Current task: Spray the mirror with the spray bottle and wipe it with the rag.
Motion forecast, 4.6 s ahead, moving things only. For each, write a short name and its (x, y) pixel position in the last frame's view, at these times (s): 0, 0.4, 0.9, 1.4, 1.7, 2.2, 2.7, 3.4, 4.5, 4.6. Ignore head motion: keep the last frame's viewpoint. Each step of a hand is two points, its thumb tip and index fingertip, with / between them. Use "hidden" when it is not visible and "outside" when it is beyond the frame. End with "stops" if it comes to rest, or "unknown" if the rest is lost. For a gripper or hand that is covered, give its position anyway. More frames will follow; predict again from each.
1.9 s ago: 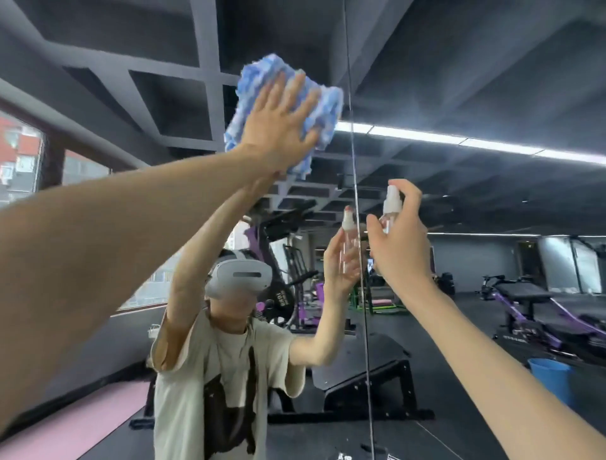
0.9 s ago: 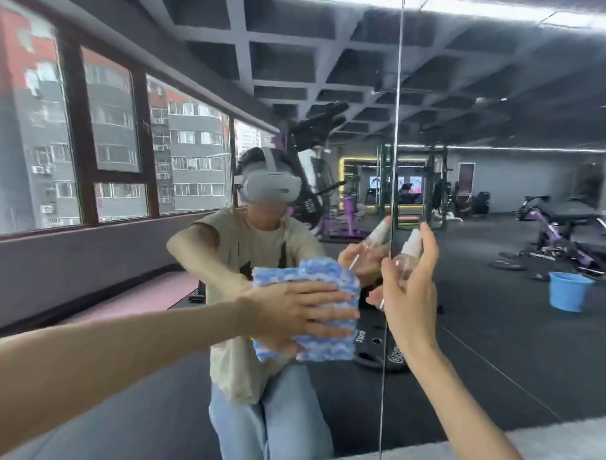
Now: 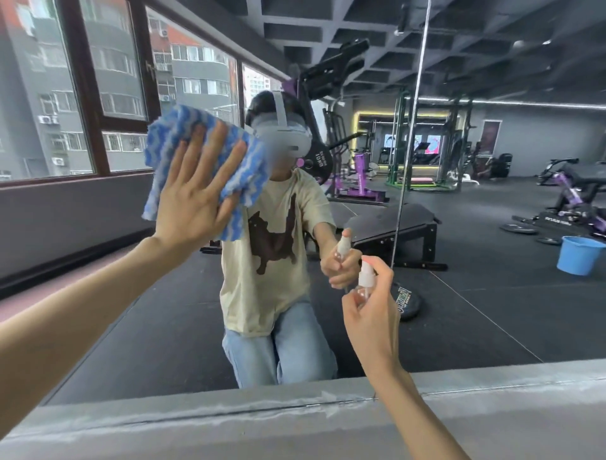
blue and white striped rag: (204, 171) (329, 289) (341, 259) (349, 274) (324, 366) (278, 286) (247, 332) (145, 14) outside outside
small clear spray bottle: (364, 290) (407, 279) (407, 309) (413, 336) (411, 349) (357, 318) (321, 312) (315, 120) outside outside
left hand: (237, 180)/(239, 138) (323, 314)/(356, 292) (347, 289)/(375, 262) (366, 303)/(389, 272) (306, 378)/(340, 366) (284, 315)/(315, 290) (263, 359)/(284, 328) (192, 33)/outside outside outside
right hand: (355, 297)/(361, 258) (393, 281)/(407, 243) (393, 306)/(409, 271) (399, 333)/(414, 298) (401, 350)/(406, 312) (347, 319)/(354, 280) (312, 312)/(313, 276) (295, 124)/(307, 65) outside outside

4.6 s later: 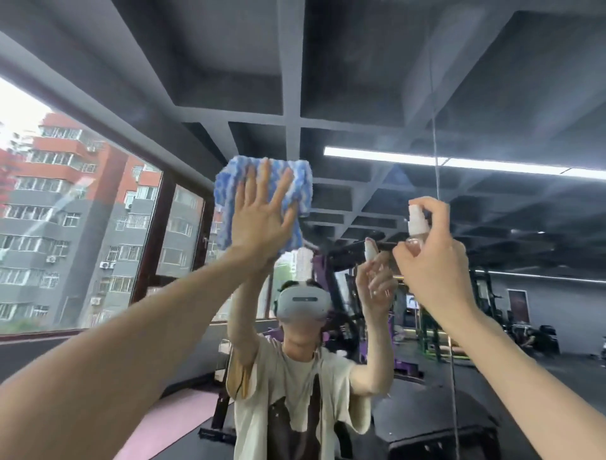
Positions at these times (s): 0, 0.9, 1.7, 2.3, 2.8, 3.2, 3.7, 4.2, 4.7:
blue and white striped rag: (262, 201) (293, 201) (348, 189) (349, 185) (241, 306) (221, 322) (201, 398) (111, 443) outside
small clear spray bottle: (417, 241) (320, 172) (269, 157) (258, 175) (173, 208) (128, 266) (118, 325) outside outside
left hand: (299, 204)/(293, 170) (333, 170)/(324, 180) (277, 108)/(269, 143) (271, 150)/(259, 179) (193, 191)/(178, 175) (145, 259)/(145, 226) (126, 339)/(140, 282) outside/(26, 329) outside/(4, 434)
right hand: (397, 240)/(412, 204) (316, 173)/(322, 160) (325, 197)/(328, 184) (324, 180)/(337, 151) (224, 321)/(210, 297) (201, 347)/(185, 322) (187, 416)/(167, 393) outside/(75, 456) outside

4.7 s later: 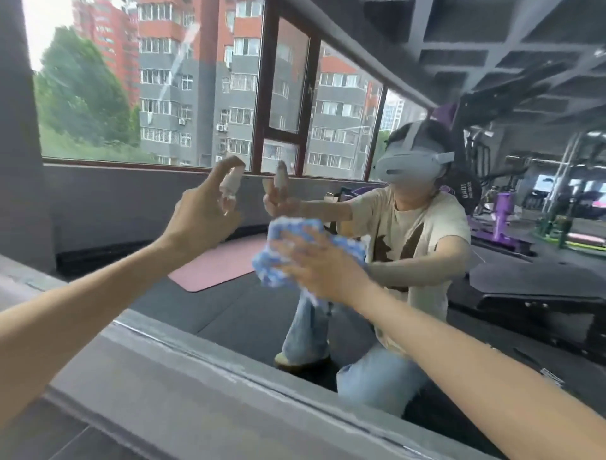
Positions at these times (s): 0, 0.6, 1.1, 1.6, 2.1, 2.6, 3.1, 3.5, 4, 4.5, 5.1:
blue and white striped rag: (305, 256) (331, 274) (403, 310) outside outside outside outside hidden outside outside hidden
small clear spray bottle: (226, 197) (254, 232) (333, 243) (480, 24) outside outside hidden hidden hidden hidden hidden
left hand: (229, 212)/(243, 163) (254, 245)/(270, 192) (339, 255)/(358, 200) (481, 46)/outside outside outside unknown
right hand: (303, 262)/(281, 249) (321, 276)/(299, 252) (397, 320)/(363, 302) outside outside outside unknown

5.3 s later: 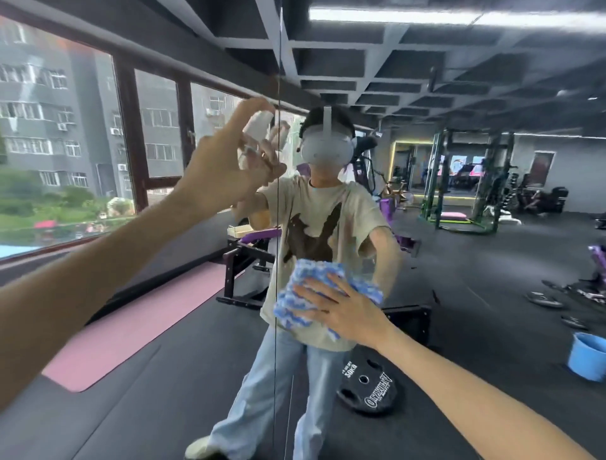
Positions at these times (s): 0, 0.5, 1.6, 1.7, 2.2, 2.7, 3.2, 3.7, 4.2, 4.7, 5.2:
blue and white striped rag: (324, 296) (306, 328) outside outside outside outside outside outside outside outside outside
small clear spray bottle: (250, 147) (224, 183) outside outside outside outside outside outside outside outside outside
left hand: (254, 166)/(274, 105) (241, 198)/(247, 143) outside outside outside outside outside outside outside outside outside
right hand: (323, 308)/(292, 294) (314, 339)/(275, 329) outside outside outside outside outside outside outside outside outside

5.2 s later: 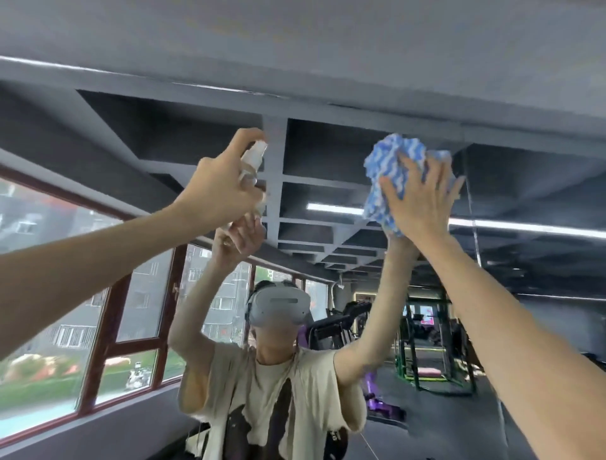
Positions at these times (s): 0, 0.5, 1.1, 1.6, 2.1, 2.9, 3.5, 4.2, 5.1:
blue and white striped rag: (405, 182) (338, 168) (402, 214) (412, 247) (215, 210) (35, 145) outside outside outside
small clear spray bottle: (245, 176) (174, 183) (141, 195) (162, 260) outside outside outside outside outside
left hand: (255, 188)/(267, 135) (191, 196)/(201, 142) (163, 214)/(173, 147) (168, 264)/(187, 214) outside outside outside outside outside
right hand: (386, 176)/(405, 153) (328, 155)/(337, 130) (397, 200)/(404, 174) (408, 238)/(422, 210) (187, 207)/(211, 164) (15, 131)/(26, 94) outside outside outside

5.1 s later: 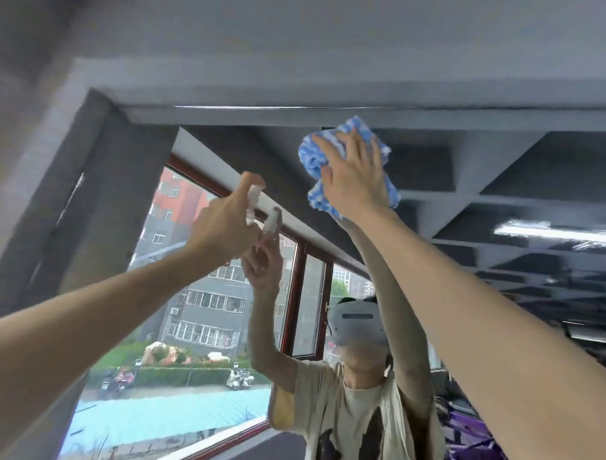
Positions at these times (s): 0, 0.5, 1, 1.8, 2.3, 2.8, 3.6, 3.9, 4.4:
blue and white striped rag: (347, 169) (331, 172) (217, 166) (162, 210) (160, 248) (231, 243) (348, 217) outside outside
small clear spray bottle: (248, 214) (178, 199) (87, 180) (50, 208) (75, 196) (93, 226) (273, 222) (373, 227) (478, 254)
left hand: (251, 221)/(261, 185) (176, 210)/(191, 170) (96, 189)/(92, 152) (64, 215)/(61, 184) (81, 204)/(87, 169) (105, 230)/(111, 198) (288, 226)/(286, 191) (390, 234)/(388, 194) (497, 261)/(498, 217)
right hand: (326, 161)/(319, 133) (309, 159)/(314, 131) (202, 165)/(189, 135) (146, 213)/(138, 189) (149, 264)/(133, 236) (224, 256)/(209, 225) (329, 214)/(331, 182) outside outside

